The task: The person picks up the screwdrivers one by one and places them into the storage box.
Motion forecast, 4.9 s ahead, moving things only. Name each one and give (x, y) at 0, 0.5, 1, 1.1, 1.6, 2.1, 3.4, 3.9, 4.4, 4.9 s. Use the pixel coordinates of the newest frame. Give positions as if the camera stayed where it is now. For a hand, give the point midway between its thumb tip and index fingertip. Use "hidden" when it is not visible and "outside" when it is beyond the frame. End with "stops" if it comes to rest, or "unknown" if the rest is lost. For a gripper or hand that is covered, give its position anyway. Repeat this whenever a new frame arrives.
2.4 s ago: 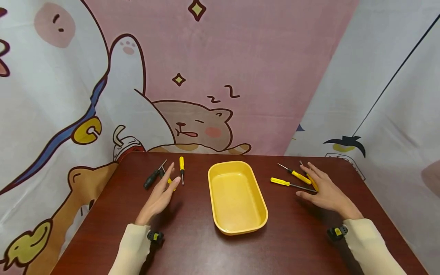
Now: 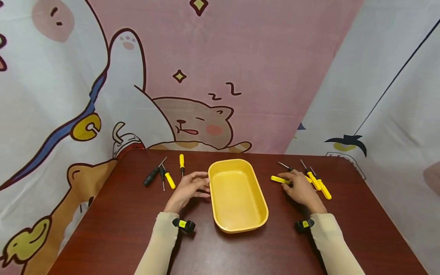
yellow-handled long-shaft screwdriver: (287, 182) (285, 182) (284, 181) (284, 180) (285, 176) (284, 172) (272, 170) (259, 171) (249, 173) (241, 177)
right hand: (285, 180) (285, 181) (286, 180) (286, 179) (287, 174) (287, 168) (275, 161) (261, 163) (250, 166) (241, 172)

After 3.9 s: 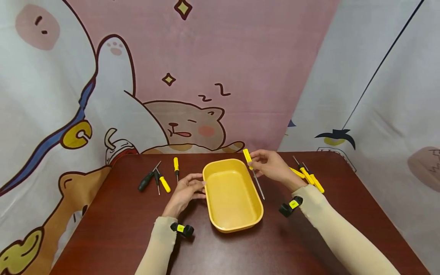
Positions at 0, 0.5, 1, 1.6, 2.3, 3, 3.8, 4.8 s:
yellow-handled long-shaft screwdriver: (252, 169) (243, 172) (234, 176) (222, 187) (217, 189) (214, 193) stops
right hand: (253, 161) (243, 165) (235, 171) (223, 180) (219, 182) (218, 188) (216, 190) (215, 184)

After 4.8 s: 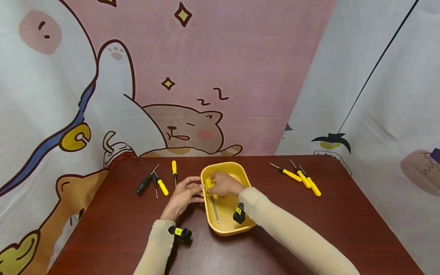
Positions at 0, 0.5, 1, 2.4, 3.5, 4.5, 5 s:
right hand: (213, 186) (212, 187) (213, 185) (241, 162) (271, 158) (285, 168) (288, 170)

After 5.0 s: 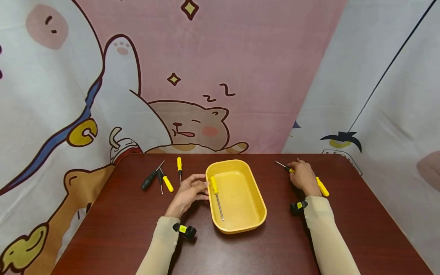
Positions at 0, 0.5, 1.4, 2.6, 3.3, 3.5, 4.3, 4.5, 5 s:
yellow and black screwdriver: (291, 170) (290, 170) (288, 167) (274, 163) (261, 164) (256, 164) (242, 170) (239, 173) (231, 183)
right hand: (295, 169) (295, 169) (293, 167) (279, 160) (266, 162) (261, 163) (245, 170) (242, 173) (234, 182)

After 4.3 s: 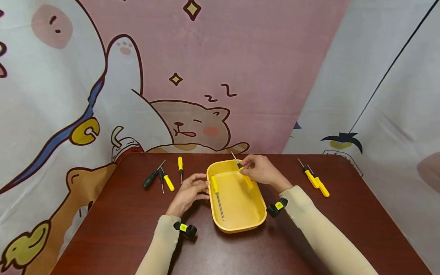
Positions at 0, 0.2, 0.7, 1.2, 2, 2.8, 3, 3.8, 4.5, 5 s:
yellow and black screwdriver: (243, 170) (240, 173) (232, 183) (228, 187) (223, 192) stops
right hand: (246, 170) (243, 173) (235, 181) (233, 187) (227, 192) (226, 194) (225, 193) (222, 180) (222, 177) (225, 173)

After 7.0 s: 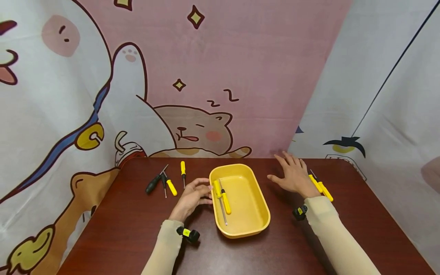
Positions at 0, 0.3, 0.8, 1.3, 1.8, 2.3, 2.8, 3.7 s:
right hand: (278, 166) (285, 166) (297, 167) (308, 171) (315, 177) (316, 178) (315, 178) (310, 172)

